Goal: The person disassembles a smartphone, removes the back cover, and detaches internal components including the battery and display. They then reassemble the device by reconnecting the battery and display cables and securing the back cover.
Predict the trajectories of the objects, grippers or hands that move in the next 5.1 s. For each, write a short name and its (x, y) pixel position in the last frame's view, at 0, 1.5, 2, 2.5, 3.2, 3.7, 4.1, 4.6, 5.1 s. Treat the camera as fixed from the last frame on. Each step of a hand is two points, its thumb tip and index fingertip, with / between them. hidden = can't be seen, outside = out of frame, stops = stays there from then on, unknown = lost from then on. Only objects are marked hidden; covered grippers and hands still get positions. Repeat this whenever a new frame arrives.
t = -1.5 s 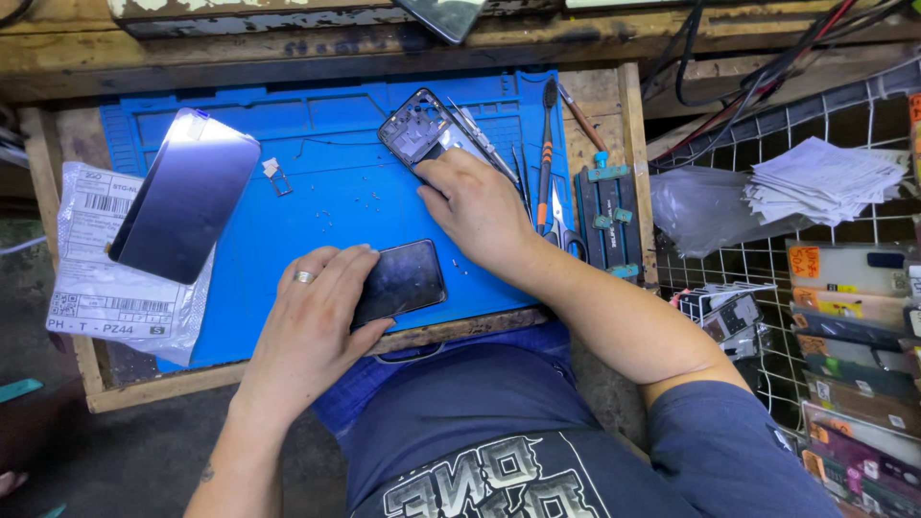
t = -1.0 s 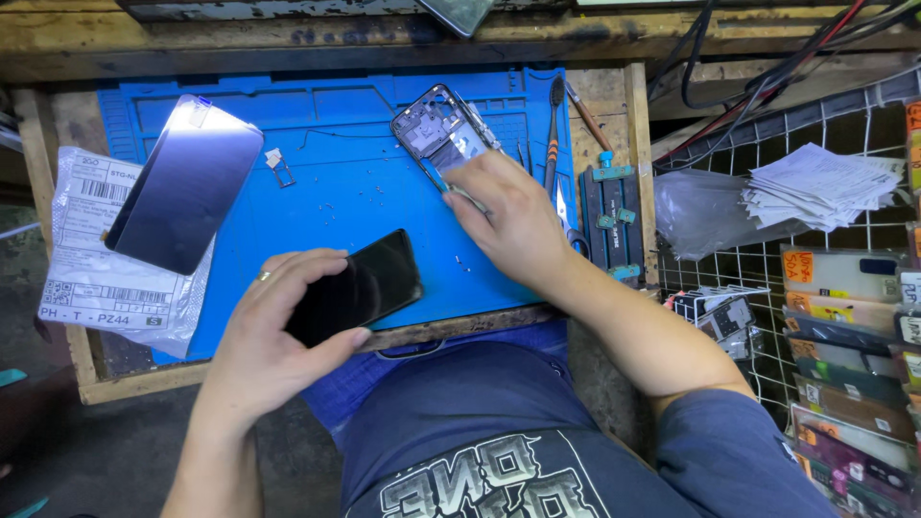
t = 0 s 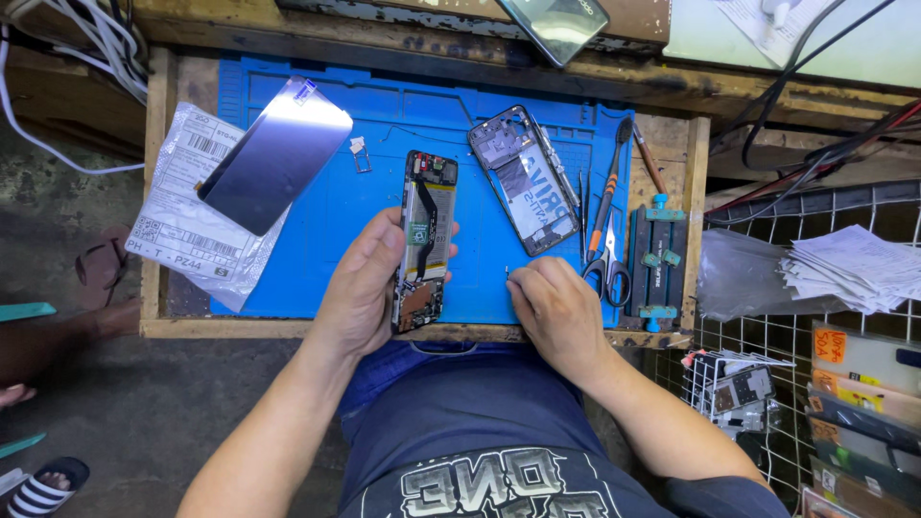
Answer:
opened smartphone with black screen and exposed battery: (424, 242) (481, 259) (487, 275) (491, 269) (485, 266) (479, 264) (480, 266) (484, 265) (476, 268)
left hand: (392, 227)/(432, 212) (418, 297)/(424, 242) (454, 297)/(454, 265) (477, 306)/(462, 277) (472, 296)/(462, 271) (464, 282)/(465, 255) (462, 280)/(470, 254) (475, 301)/(459, 276) (485, 318)/(463, 286)
right hand: (509, 285)/(514, 280) (549, 235)/(547, 194) (529, 293)/(531, 277) (533, 255)/(539, 244) (536, 254)/(535, 244) (516, 286)/(529, 252) (508, 296)/(526, 248) (515, 269)/(529, 229) (496, 272)/(502, 229)

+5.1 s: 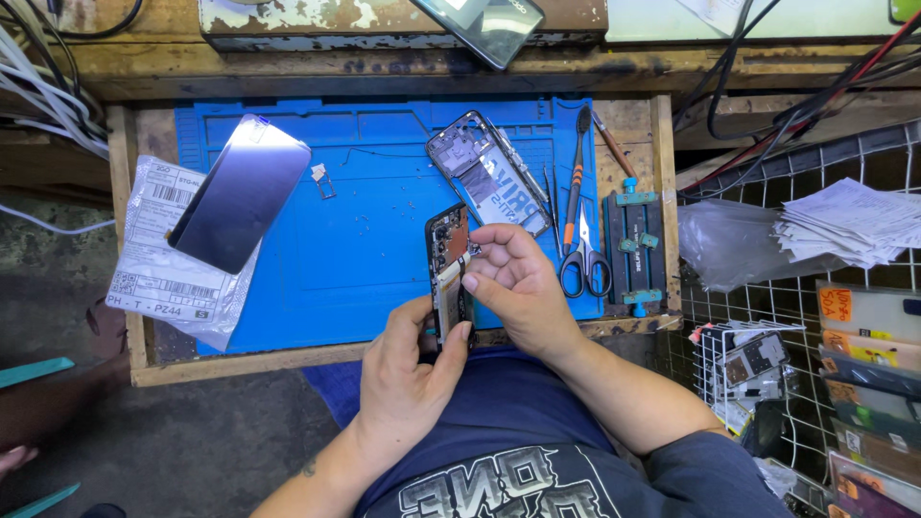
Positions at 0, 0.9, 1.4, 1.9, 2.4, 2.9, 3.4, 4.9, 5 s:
opened smartphone with black screen and exposed battery: (450, 281) (453, 280) (458, 307) (459, 307) (469, 312) (491, 327) (508, 323) (501, 280) (497, 276)
left hand: (464, 329)/(438, 300) (464, 327)/(442, 302) (432, 341)/(437, 304) (433, 365)/(444, 312) (455, 377)/(464, 325) (488, 399)/(497, 345) (511, 398)/(520, 343) (468, 296)/(468, 267) (460, 291)/(461, 263)
right hand: (471, 281)/(472, 238) (468, 282)/(467, 236) (477, 316)/(471, 311) (484, 319)/(479, 319) (507, 334)/(501, 339) (537, 364)/(538, 371) (559, 374)/(560, 378) (585, 278)/(609, 229) (566, 269)/(568, 223)

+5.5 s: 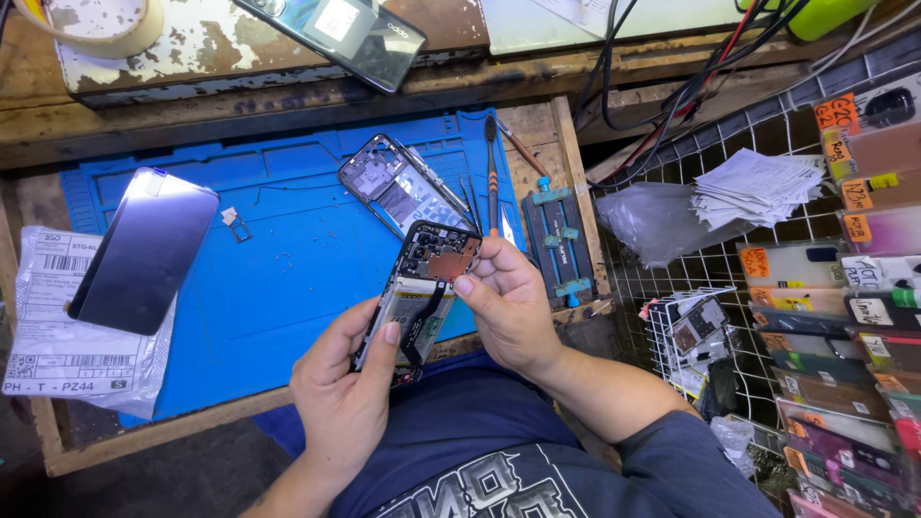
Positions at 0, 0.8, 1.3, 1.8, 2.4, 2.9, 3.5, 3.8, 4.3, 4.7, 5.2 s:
opened smartphone with black screen and exposed battery: (422, 299) (428, 327) (394, 293) (403, 294) (402, 295) (397, 299) (365, 317) (351, 326) (338, 333) (339, 312) (347, 310)
left hand: (393, 329)/(386, 299) (399, 348)/(417, 317) (437, 313)/(359, 245) (450, 311)/(377, 252) (450, 312)/(376, 259) (446, 314)/(368, 263) (414, 332)/(310, 291) (401, 341)/(290, 300) (394, 346)/(272, 313) (345, 347)/(272, 309) (354, 349)/(287, 309)
right hand: (461, 281)/(457, 249) (454, 288)/(440, 266) (450, 293)/(440, 288) (445, 287)/(441, 286) (444, 291)/(444, 291) (440, 291)/(439, 291) (411, 304)/(415, 306) (403, 310)/(404, 307) (393, 314)/(394, 312) (389, 303)/(373, 290) (392, 297)/(377, 285)

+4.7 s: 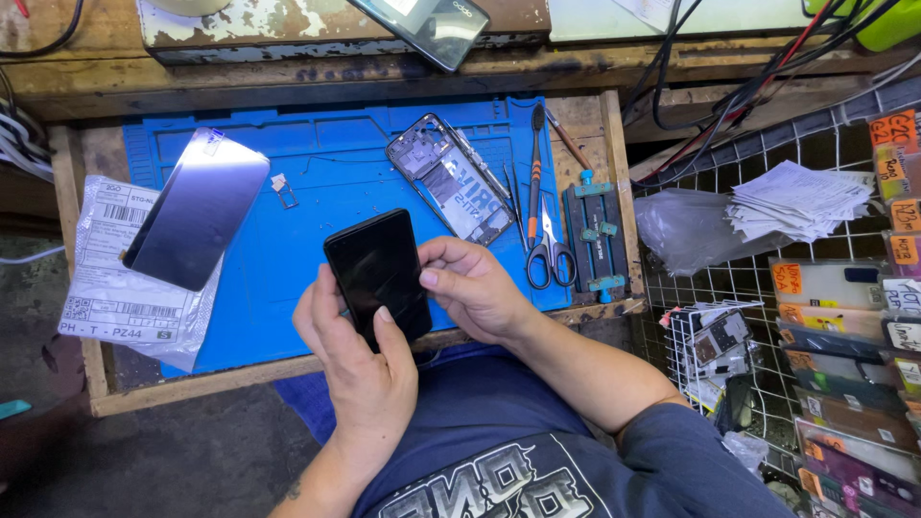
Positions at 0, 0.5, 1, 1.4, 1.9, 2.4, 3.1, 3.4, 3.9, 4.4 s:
opened smartphone with black screen and exposed battery: (380, 279) (388, 279) (387, 279) (386, 282) (394, 293) (425, 338) (428, 337) (428, 337) (461, 356) (473, 383)
left hand: (383, 314)/(321, 267) (392, 317)/(335, 270) (392, 318)/(332, 269) (387, 319)/(331, 271) (390, 321)/(329, 283) (424, 355)/(424, 330) (425, 347)/(428, 326) (427, 347)/(431, 327) (442, 386)/(445, 362) (445, 417)/(455, 391)
right hand: (427, 276)/(413, 262) (431, 270)/(417, 258) (429, 270)/(416, 257) (430, 270)/(416, 256) (433, 279)/(418, 267) (478, 321)/(462, 313) (479, 317)/(466, 314) (477, 322)/(472, 322) (513, 323)/(493, 312) (506, 322)/(484, 303)

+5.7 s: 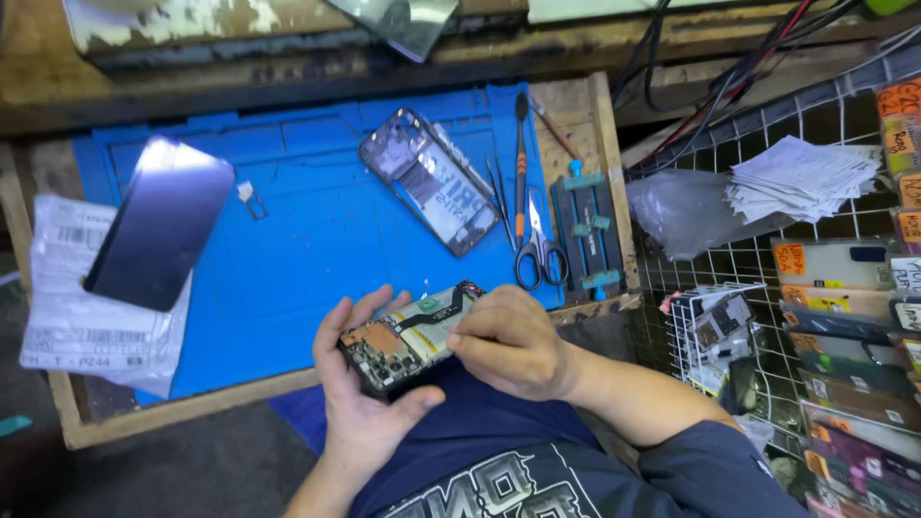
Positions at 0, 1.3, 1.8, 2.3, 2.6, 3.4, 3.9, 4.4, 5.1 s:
opened smartphone with black screen and exposed battery: (417, 338) (417, 348) (401, 326) (340, 322) (299, 334) (323, 336) (329, 329) (342, 327) (340, 328)
left hand: (445, 395)/(347, 302) (389, 390)/(371, 260) (366, 373)/(341, 245) (281, 368)/(259, 241) (242, 390)/(218, 248) (278, 382)/(245, 249) (289, 372)/(254, 243) (307, 367)/(275, 238) (305, 367)/(278, 234)
right hand: (454, 348)/(451, 339) (423, 325)/(411, 316) (423, 291)/(413, 273) (461, 316)/(439, 296) (453, 302)/(441, 284) (436, 303)/(440, 297) (511, 199)/(517, 190) (562, 124)/(567, 125) (557, 138)/(562, 136)

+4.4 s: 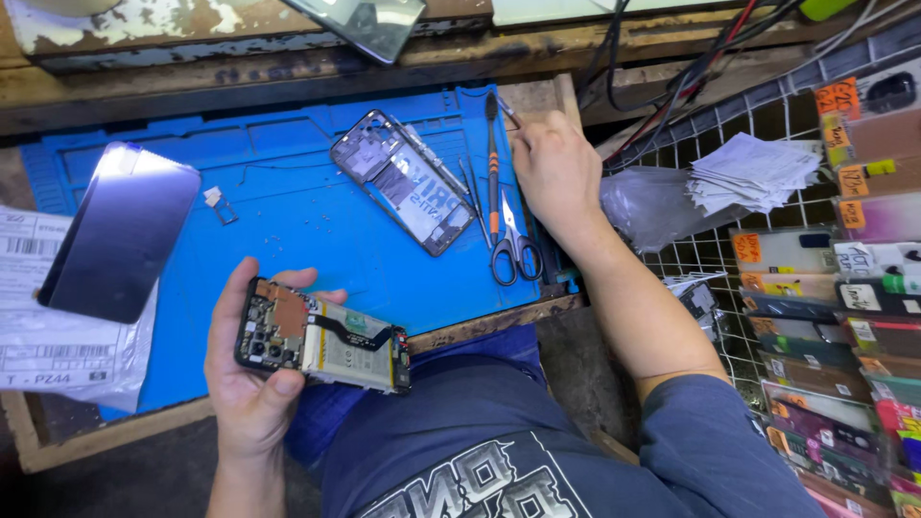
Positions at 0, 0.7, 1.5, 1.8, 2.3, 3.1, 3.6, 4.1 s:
opened smartphone with black screen and exposed battery: (322, 338) (319, 338) (266, 339) (309, 348) (338, 334) (347, 333) stops
black plastic phone midframe: (403, 183) (403, 183) (403, 183) (403, 183) (392, 190) (394, 244) (383, 280) (371, 279)
left hand: (290, 376)/(252, 260) (289, 376)/(254, 255) (204, 299)/(271, 264) (330, 321)/(315, 270) (404, 347)/(386, 278) (324, 299)/(306, 259) (303, 289)/(294, 251) (309, 295)/(302, 268)
right hand: (515, 141)/(520, 142) (512, 153)/(516, 152) (692, 515)/(632, 483) (424, 249)/(420, 230) (436, 197)/(439, 183) (437, 237)/(428, 227) (433, 265)/(426, 256) (437, 277)/(429, 255)

